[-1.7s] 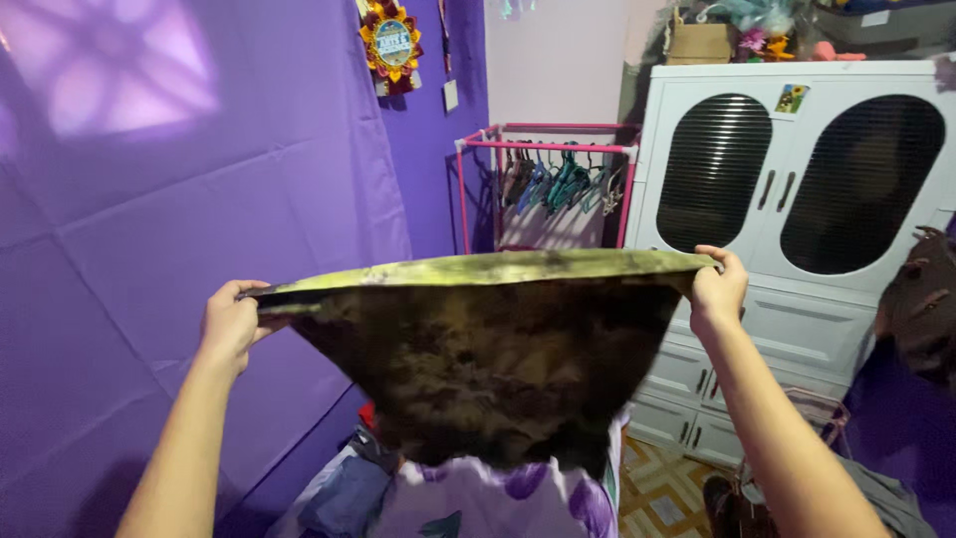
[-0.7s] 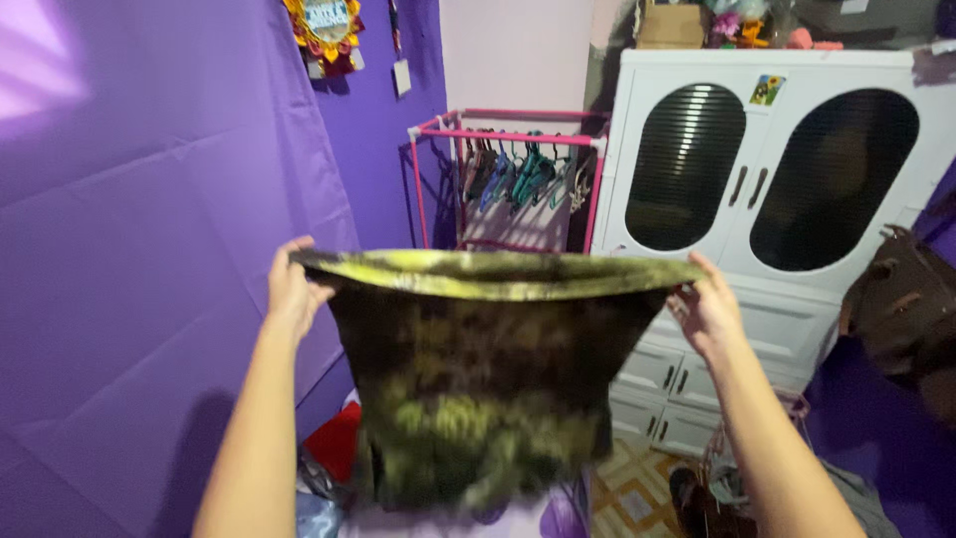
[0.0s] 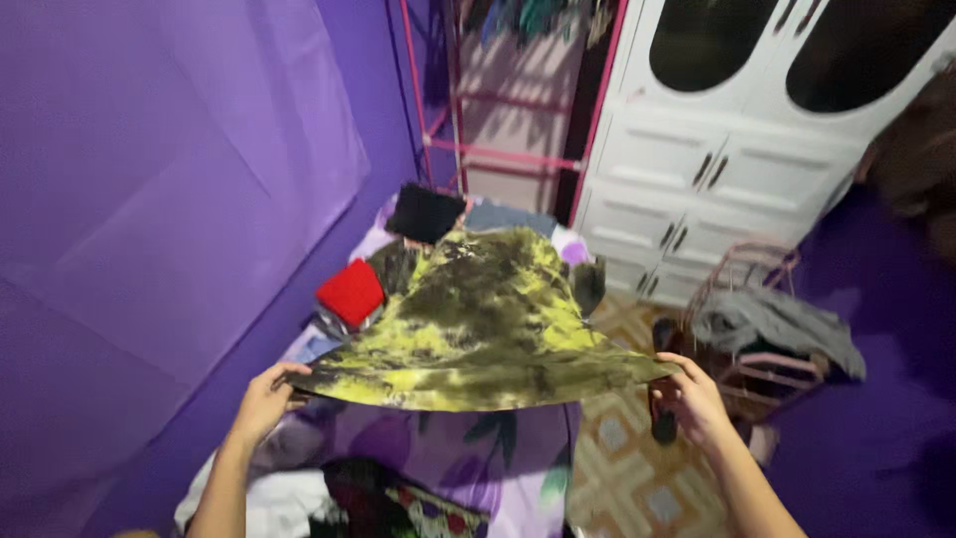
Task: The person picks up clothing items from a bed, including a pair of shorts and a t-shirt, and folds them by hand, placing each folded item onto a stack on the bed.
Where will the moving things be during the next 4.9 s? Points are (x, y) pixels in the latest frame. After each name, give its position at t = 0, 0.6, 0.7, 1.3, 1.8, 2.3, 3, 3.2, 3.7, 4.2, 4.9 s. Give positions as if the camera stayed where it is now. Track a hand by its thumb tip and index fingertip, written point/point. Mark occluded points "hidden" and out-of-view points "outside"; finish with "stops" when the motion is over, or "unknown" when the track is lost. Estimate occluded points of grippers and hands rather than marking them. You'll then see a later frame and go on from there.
olive and yellow tie-dye t-shirt: (481, 318) (460, 381) (461, 386) (463, 379) (455, 375) (454, 375) (459, 373) (455, 365) (434, 381) (424, 383) (436, 392)
left hand: (288, 385)/(305, 370) (294, 504)/(303, 484) (295, 520)/(302, 501) (452, 483)/(453, 474) (523, 467)/(529, 458) (504, 450)/(504, 445) (515, 488)/(507, 479) (507, 475)/(499, 473) (430, 537)/(432, 534) (434, 497)/(437, 497) (424, 510)/(419, 506)
right hand: (668, 372)/(660, 356) (622, 497)/(614, 489) (614, 513)/(606, 503) (584, 506)/(584, 513) (558, 388)/(560, 393) (573, 335)/(573, 332) (593, 340)/(597, 328) (596, 338)/(610, 319) (462, 344)/(451, 319) (474, 505)/(493, 470) outside/(494, 535)

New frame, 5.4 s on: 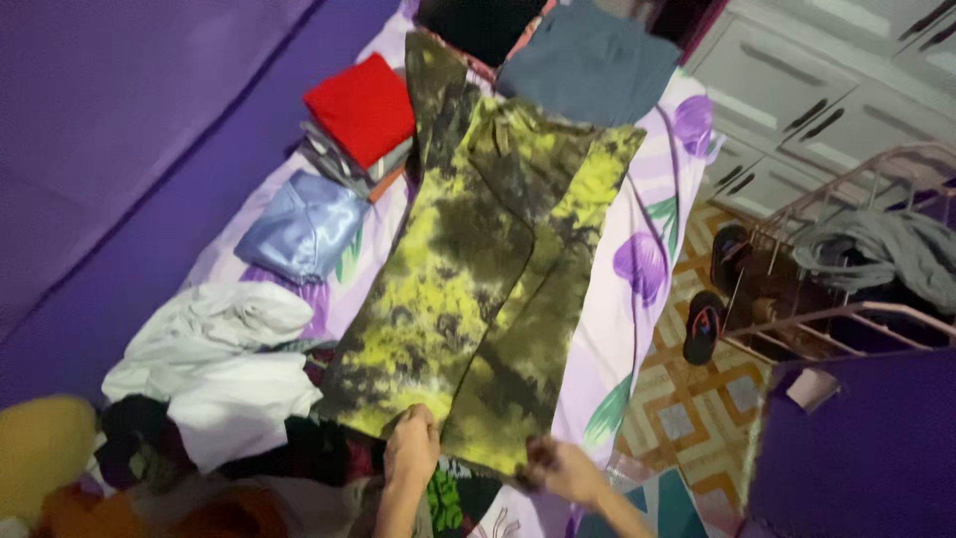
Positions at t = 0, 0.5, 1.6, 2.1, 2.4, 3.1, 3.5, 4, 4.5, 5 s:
olive and yellow tie-dye t-shirt: (481, 273) (480, 268) (505, 213) (505, 210) (503, 222) (502, 218) (504, 220) (516, 206) (511, 219) (507, 217)
left hand: (433, 425)/(426, 420) (481, 313)/(477, 308) (554, 179)/(548, 185) (523, 197)/(513, 198) (503, 202)/(495, 208) (500, 198)/(503, 201) (500, 190)/(494, 199) (496, 171)/(472, 165) (479, 180)/(470, 179) (471, 177)/(468, 171)
right hand: (530, 468)/(530, 444) (585, 235)/(581, 228) (580, 125)/(580, 123) (563, 124)/(567, 116) (599, 161)/(592, 153) (598, 151)/(589, 139) (621, 126)/(633, 116) (633, 119)/(645, 93) (569, 180)/(587, 145) (514, 132)/(516, 136)

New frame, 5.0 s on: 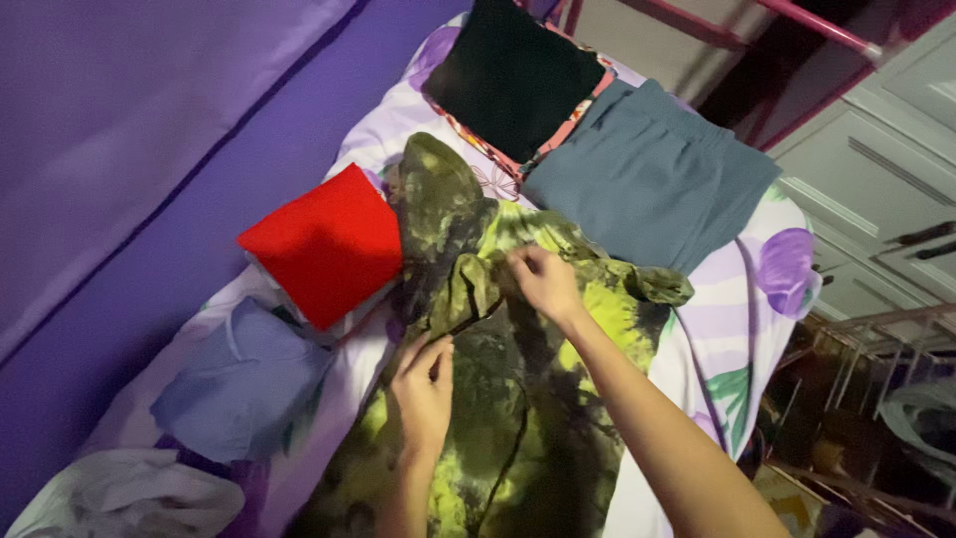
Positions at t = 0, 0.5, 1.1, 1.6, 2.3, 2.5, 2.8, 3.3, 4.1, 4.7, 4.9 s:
olive and yellow tie-dye t-shirt: (493, 389) (493, 390) (487, 396) (488, 397) (483, 391) (484, 390) (483, 391) (475, 398) (457, 426) (462, 469) (475, 483)
left hand: (447, 346)/(444, 334) (452, 345)/(450, 336) (423, 356)/(414, 351) (440, 366)/(427, 373) (568, 416)/(570, 395) (601, 425)/(603, 411) (593, 434)/(588, 419) (542, 439)/(524, 383) (320, 505)/(296, 481) outside/(318, 536) outside
right hand: (514, 261)/(517, 259) (480, 253)/(487, 253) (510, 243)/(502, 226) (501, 233)/(502, 234) (601, 271)/(601, 267) (632, 286)/(632, 282) (649, 311)/(650, 299) (559, 360)/(563, 317) (442, 244)/(437, 210) (433, 250)/(437, 235) (476, 241)/(487, 237)

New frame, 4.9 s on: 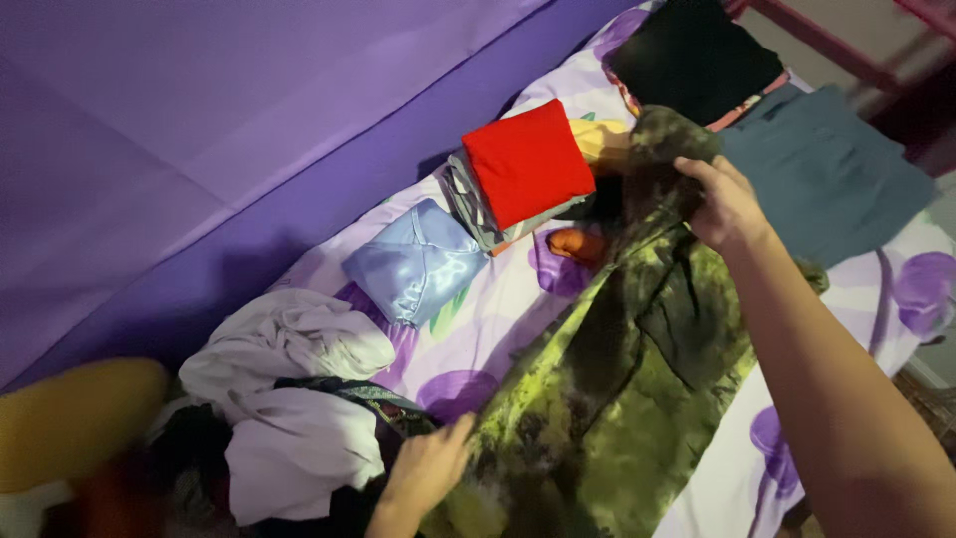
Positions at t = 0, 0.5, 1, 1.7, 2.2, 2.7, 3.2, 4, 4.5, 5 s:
olive and yellow tie-dye t-shirt: (624, 381) (646, 410) (661, 416) (665, 394) (679, 366) (696, 341) (690, 345) (691, 354) (694, 358) (699, 358)
left hand: (467, 448)/(469, 416) outside/(626, 511) outside/(638, 534) (665, 510)/(661, 466) (693, 349)/(695, 313) (708, 349)/(699, 294) (738, 412)/(724, 354) (729, 427)/(720, 419) (751, 417)/(745, 387) (692, 345)/(693, 369)
right hand: (680, 164)/(691, 164) (822, 285)/(840, 265) (906, 386)/(904, 369) (850, 413)/(840, 414) (800, 322)/(830, 301) (872, 319)/(872, 326) (847, 365)/(868, 355) (919, 377)/(929, 392) (943, 399)/(924, 409) (816, 288)/(793, 298)

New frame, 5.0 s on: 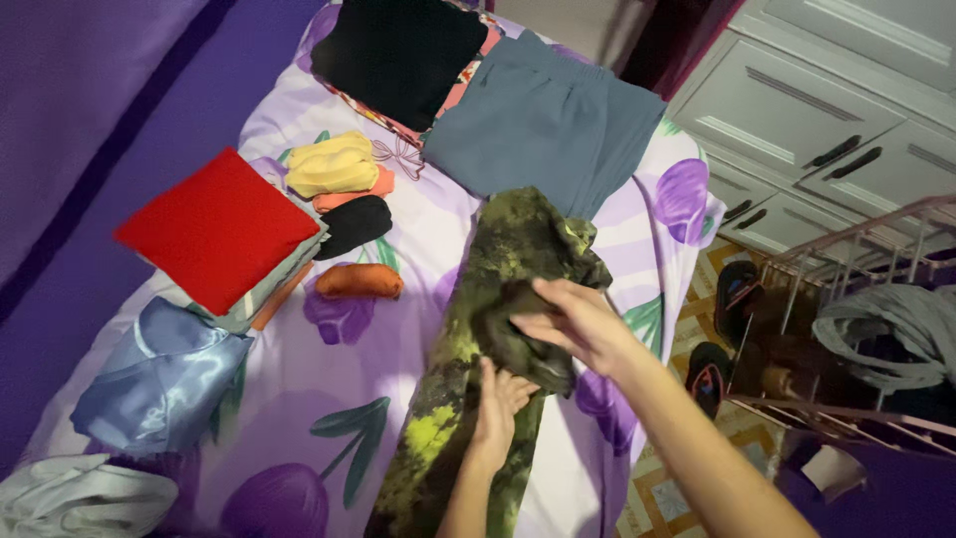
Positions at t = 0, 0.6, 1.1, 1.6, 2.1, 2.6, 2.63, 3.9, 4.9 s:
olive and yellow tie-dye t-shirt: (485, 377) (488, 377) (493, 374) (490, 380) (489, 411) (486, 458) (487, 454) (481, 456) (501, 388)
left hand: (485, 358)/(514, 368) (526, 354)/(506, 332) (498, 372)/(482, 364) (486, 372)/(467, 367) (483, 534)/(455, 466) outside outside outside (374, 529)/(414, 503)
right hand: (543, 284)/(538, 293) (563, 305)/(559, 286) (563, 265)/(571, 256) (496, 344)/(507, 302) (481, 414)/(498, 368) outside outside outside outside/(488, 525)

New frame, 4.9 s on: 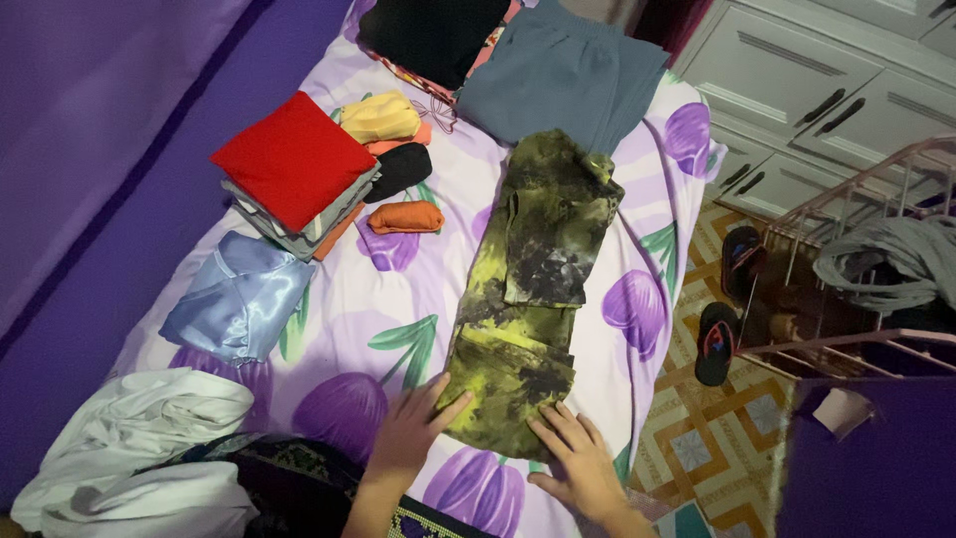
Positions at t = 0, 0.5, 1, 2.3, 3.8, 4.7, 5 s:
olive and yellow tie-dye t-shirt: (533, 294) (541, 302) (577, 374) (574, 340) (568, 332) (578, 333) (581, 334)
left hand: (428, 425)/(464, 395) (466, 440)/(489, 414) (543, 473)/(540, 458) (487, 386)/(529, 356) (521, 402)/(549, 370) (538, 309)/(520, 322) (539, 317)/(514, 320)
right hand: (531, 477)/(531, 417) (596, 444)/(583, 417) (687, 460)/(681, 454) (630, 409)/(609, 358) (647, 411)/(602, 374) (621, 306)/(645, 288) (559, 352)/(562, 309)

